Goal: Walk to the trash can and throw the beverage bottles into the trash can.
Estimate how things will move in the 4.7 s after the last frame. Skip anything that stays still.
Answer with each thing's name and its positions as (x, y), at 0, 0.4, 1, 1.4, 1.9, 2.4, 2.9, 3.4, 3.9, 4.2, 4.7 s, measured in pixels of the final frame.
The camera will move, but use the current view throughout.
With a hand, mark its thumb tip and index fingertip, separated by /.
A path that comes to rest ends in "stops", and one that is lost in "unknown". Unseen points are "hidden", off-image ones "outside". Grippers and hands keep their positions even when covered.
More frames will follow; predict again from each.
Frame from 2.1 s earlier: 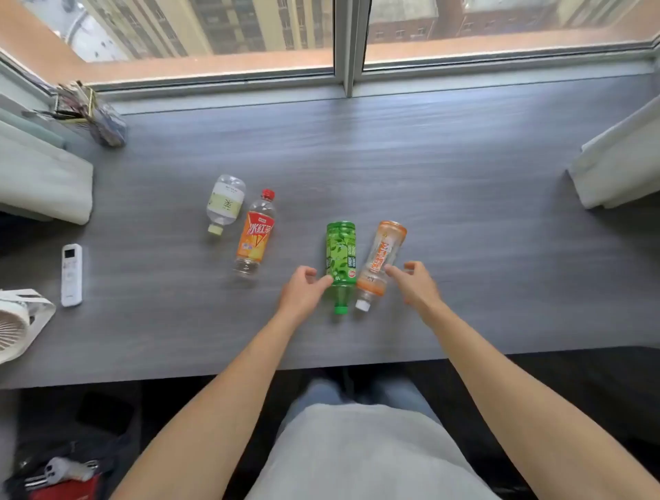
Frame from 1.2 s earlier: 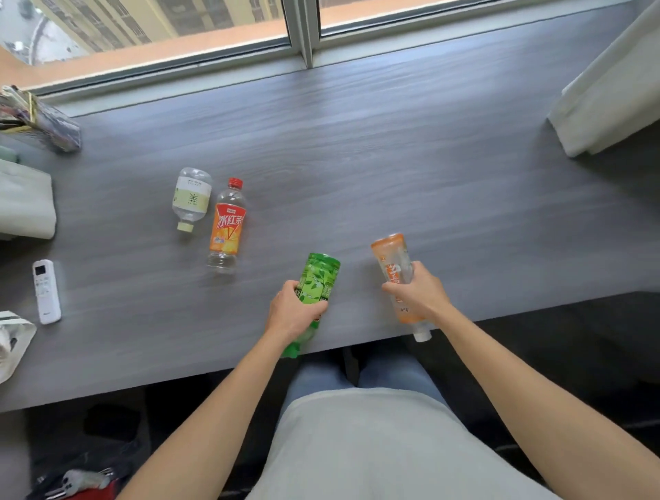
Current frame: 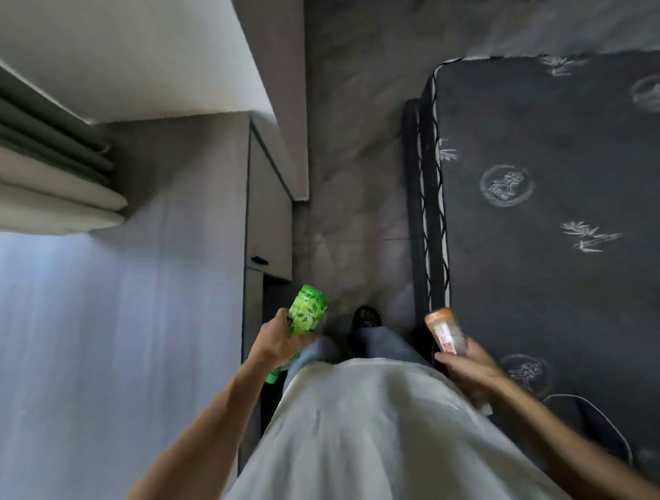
green plastic bottle: (297, 327) (287, 282) (333, 114) (335, 67) outside outside outside outside outside outside outside
orange-label bottle with white cap: (458, 357) (436, 239) (471, 183) (476, 74) outside outside outside outside outside outside outside
left hand: (312, 337)/(292, 323) (299, 291)/(284, 286) (343, 127)/(332, 125) (348, 79)/(329, 84) outside/(335, 4) outside outside outside outside outside outside
right hand: (437, 360)/(449, 353) (417, 238)/(431, 236) (449, 177)/(456, 186) (460, 69)/(472, 76) outside outside outside outside outside outside outside

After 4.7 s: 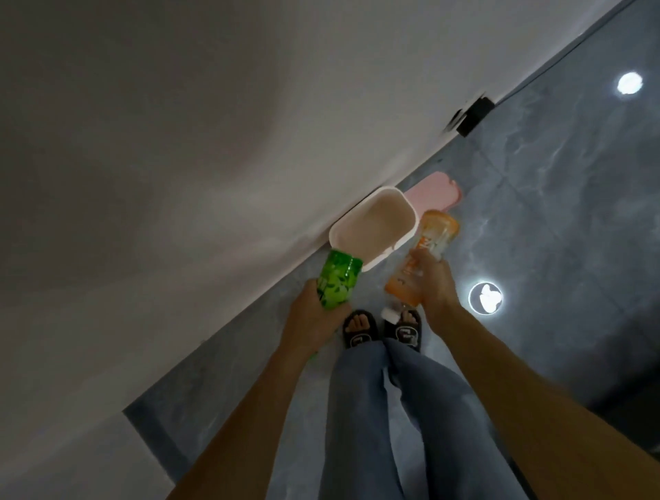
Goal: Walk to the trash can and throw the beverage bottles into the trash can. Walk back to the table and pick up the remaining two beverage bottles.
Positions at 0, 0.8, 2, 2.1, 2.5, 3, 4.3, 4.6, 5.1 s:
green plastic bottle: (331, 296) (338, 250) (369, 226) (369, 224) (364, 221) (364, 221) (364, 221) (364, 221) hidden
orange-label bottle with white cap: (420, 263) (373, 223) hidden hidden (382, 235) (382, 235) hidden hidden hidden
left hand: (350, 306)/(335, 294) (354, 253)/(343, 235) (379, 236)/(368, 215) (379, 236)/(368, 214) (369, 239)/(367, 230) (351, 393)/(352, 408) unknown
right hand: (410, 254)/(409, 255) (364, 215)/(372, 224) (380, 262)/(377, 253) (380, 262)/(376, 254) (385, 264)/(377, 245) (481, 379)/(478, 370) outside outside outside

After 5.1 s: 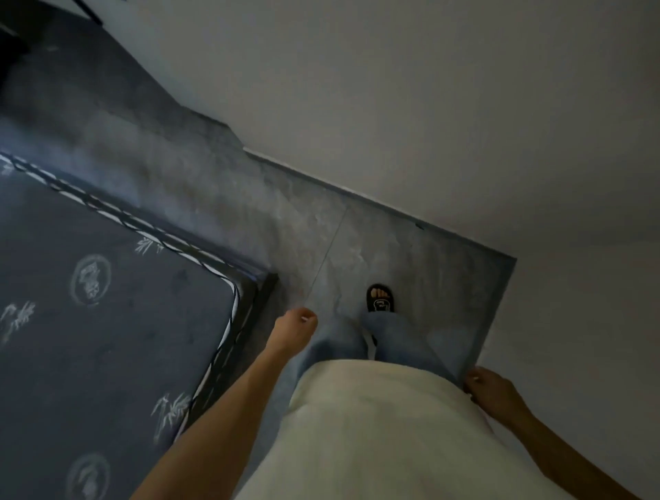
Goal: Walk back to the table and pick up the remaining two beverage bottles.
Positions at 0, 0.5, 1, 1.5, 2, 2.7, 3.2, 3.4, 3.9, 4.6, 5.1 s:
left hand: (312, 324)/(317, 330) (277, 366)/(281, 370) (196, 220)/(205, 222) (144, 200)/(155, 202) (86, 206)/(97, 209) outside outside outside outside outside outside
right hand: (467, 379)/(464, 392) (349, 199)/(352, 208) (330, 162)/(332, 171) (212, 84)/(219, 94) (87, 57)/(98, 67) (57, 21)/(69, 31) outside outside outside outside outside

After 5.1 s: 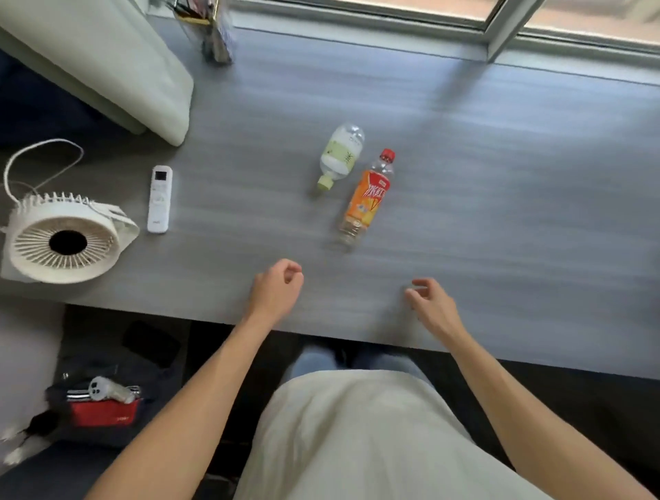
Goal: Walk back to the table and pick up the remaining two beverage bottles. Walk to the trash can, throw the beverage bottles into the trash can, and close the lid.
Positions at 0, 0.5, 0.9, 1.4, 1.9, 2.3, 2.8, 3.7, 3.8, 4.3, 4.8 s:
clear bottle with pale green label: (340, 155) (343, 148) (336, 169) (311, 298) (311, 314) (408, 342) (485, 394) outside outside outside outside
red-label iced tea bottle with red cap: (368, 198) (368, 198) (380, 208) (430, 299) (445, 377) (417, 498) outside outside outside outside outside
left hand: (297, 277)/(300, 274) (363, 154)/(329, 136) (355, 179)/(328, 160) (330, 306)/(308, 286) (325, 334)/(316, 309) (409, 367)/(412, 338) (481, 420)/(485, 394) outside outside outside outside
right hand: (409, 291)/(413, 285) (352, 175)/(396, 183) (365, 201)/(392, 197) (419, 302)/(435, 281) (431, 369)/(457, 361) (412, 485)/(425, 498) outside outside outside outside outside

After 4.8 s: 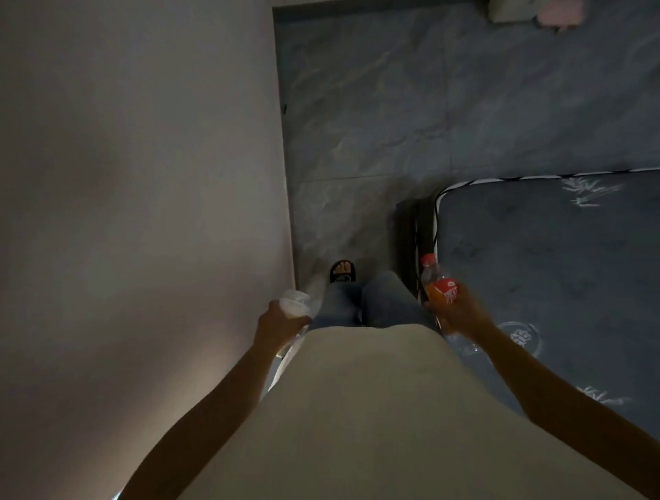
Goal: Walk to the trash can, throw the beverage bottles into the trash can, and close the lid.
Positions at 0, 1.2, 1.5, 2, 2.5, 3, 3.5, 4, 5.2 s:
clear bottle with pale green label: (291, 315) (350, 44) outside outside outside outside outside outside outside
red-label iced tea bottle with red cap: (447, 303) (548, 50) (572, 54) outside outside outside outside outside outside
left hand: (312, 319)/(294, 308) (381, 32)/(368, 36) outside outside outside outside outside outside outside
right hand: (421, 306)/(445, 289) (529, 34)/(549, 54) (550, 42)/(565, 67) outside outside outside outside outside outside

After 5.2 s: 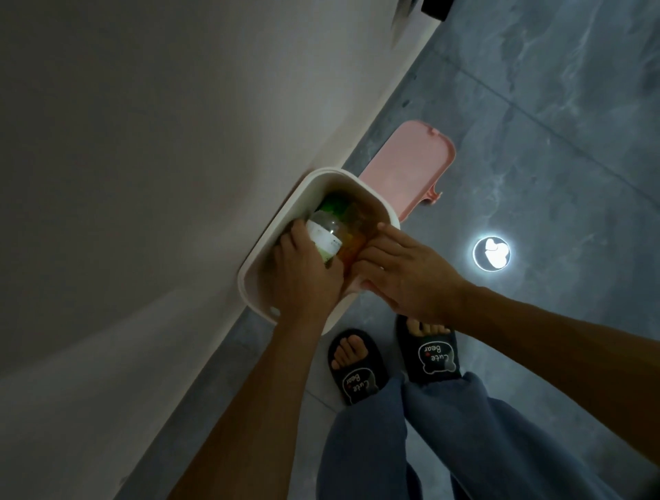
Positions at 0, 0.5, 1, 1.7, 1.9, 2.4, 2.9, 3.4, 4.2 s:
clear bottle with pale green label: (319, 243) (312, 241) (305, 244) (305, 244) (305, 244) (305, 244) hidden hidden hidden
pink trash can lid: (406, 170) (406, 170) (406, 170) (408, 173) (434, 186) (499, 248) (313, 274) (322, 241) (316, 241)
left hand: (339, 256)/(304, 222) (339, 261)/(296, 231) (470, 230)/(464, 204) (421, 208)/(416, 200) (440, 221)/(436, 208) (469, 342)/(489, 308) (330, 289)/(307, 216) (336, 288)/(319, 236) (333, 288)/(312, 247)
right hand: (366, 283)/(358, 272) (370, 285)/(359, 262) (490, 214)/(473, 183) (445, 200)/(434, 190) (465, 221)/(459, 208) (544, 344)/(525, 303) (384, 301)/(376, 278) (353, 288)/(351, 288) (357, 276)/(350, 291)

